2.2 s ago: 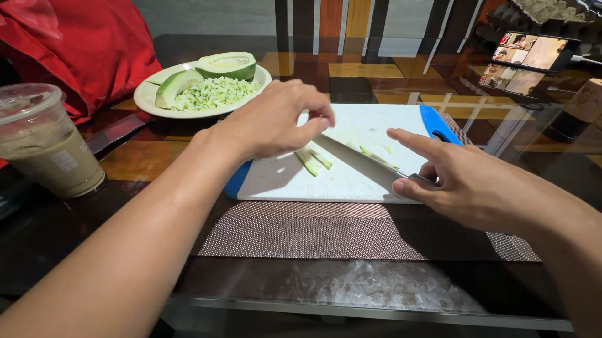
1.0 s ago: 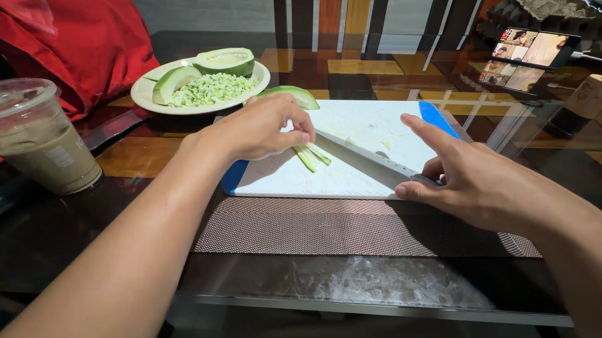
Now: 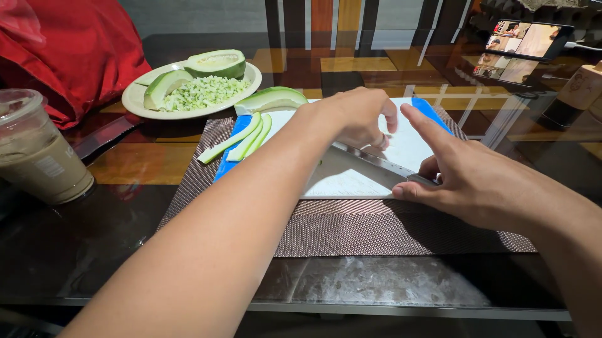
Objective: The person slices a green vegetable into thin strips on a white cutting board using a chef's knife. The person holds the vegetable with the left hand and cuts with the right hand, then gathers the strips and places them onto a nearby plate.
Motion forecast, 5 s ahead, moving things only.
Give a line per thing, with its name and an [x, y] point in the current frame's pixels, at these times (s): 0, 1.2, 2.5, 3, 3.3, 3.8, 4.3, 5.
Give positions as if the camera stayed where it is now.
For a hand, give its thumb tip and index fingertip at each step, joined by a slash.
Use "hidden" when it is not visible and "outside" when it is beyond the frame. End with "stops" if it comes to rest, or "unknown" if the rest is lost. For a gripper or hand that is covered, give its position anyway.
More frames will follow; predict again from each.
chef's knife: [390, 170] [411, 147] [435, 135] [420, 154] [413, 159] [400, 154] [399, 147] [434, 126]
long green vegetable slice: [229, 141] [229, 141] [309, 108] [353, 144] [353, 144] [363, 150] [374, 156] [371, 164]
left hand: [380, 149]/[383, 136] [279, 70]/[284, 62] [290, 115]/[290, 107] [338, 114]/[343, 111] [333, 133]/[336, 128] [366, 146]/[362, 146] [371, 157]/[370, 155] [374, 132]/[373, 128]
right hand: [389, 192]/[415, 103] [423, 169]/[424, 143] [441, 150]/[443, 116] [423, 162]/[421, 129] [414, 166]/[409, 134] [425, 167]/[404, 146] [404, 154]/[392, 130] [446, 138]/[438, 103]

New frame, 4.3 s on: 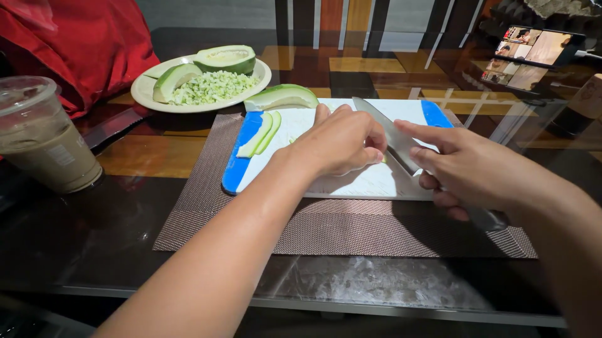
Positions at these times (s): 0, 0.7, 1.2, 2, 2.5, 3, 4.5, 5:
chef's knife: [406, 150] [442, 130] [435, 135] [437, 133] [419, 155] [413, 162] [389, 142] [406, 153]
short curved green vegetable piece: hidden [402, 129] [307, 122] [277, 129] stops
left hand: [379, 159]/[378, 157] [382, 135]/[381, 130] [298, 121]/[296, 121] [361, 152]/[372, 154] [389, 172]/[373, 148] [390, 163]/[373, 141] [384, 162]/[369, 138] [389, 163]/[372, 136]
right hand: [411, 158]/[400, 133] [455, 143]/[447, 108] [443, 145]/[444, 113] [441, 144]/[444, 111] [431, 157]/[420, 130] [427, 171]/[417, 142] [441, 190]/[445, 180] [420, 173]/[404, 134]

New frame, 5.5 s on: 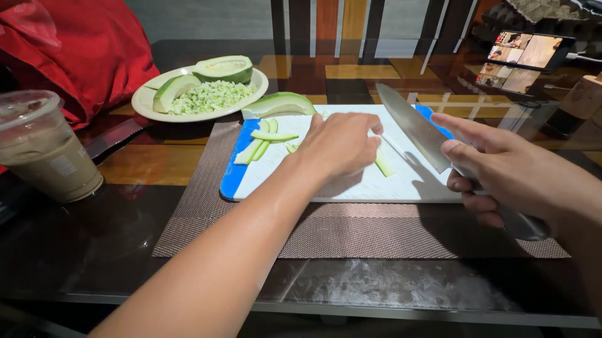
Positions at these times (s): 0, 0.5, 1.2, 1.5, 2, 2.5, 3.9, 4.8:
chef's knife: [433, 146] [427, 144] [422, 149] [419, 148] [420, 159] [414, 164] [393, 154] [385, 149]
long green vegetable slice: [383, 163] [383, 163] [383, 163] [383, 163] [379, 155] stops
thin pale vegetable sliver: hidden [381, 140] [366, 129] [332, 117] [330, 115] stops
left hand: [374, 146]/[373, 139] [362, 135]/[365, 134] [347, 127]/[344, 123] [313, 118]/[316, 116] [389, 167]/[362, 143] [388, 168]/[367, 144] [376, 170]/[370, 151] [378, 168]/[366, 148]
right hand: [445, 147]/[438, 120] [436, 149]/[435, 119] [429, 152]/[433, 121] [428, 154]/[434, 121] [429, 165]/[424, 137] [423, 173]/[416, 143] [410, 191]/[398, 154] [394, 173]/[380, 135]

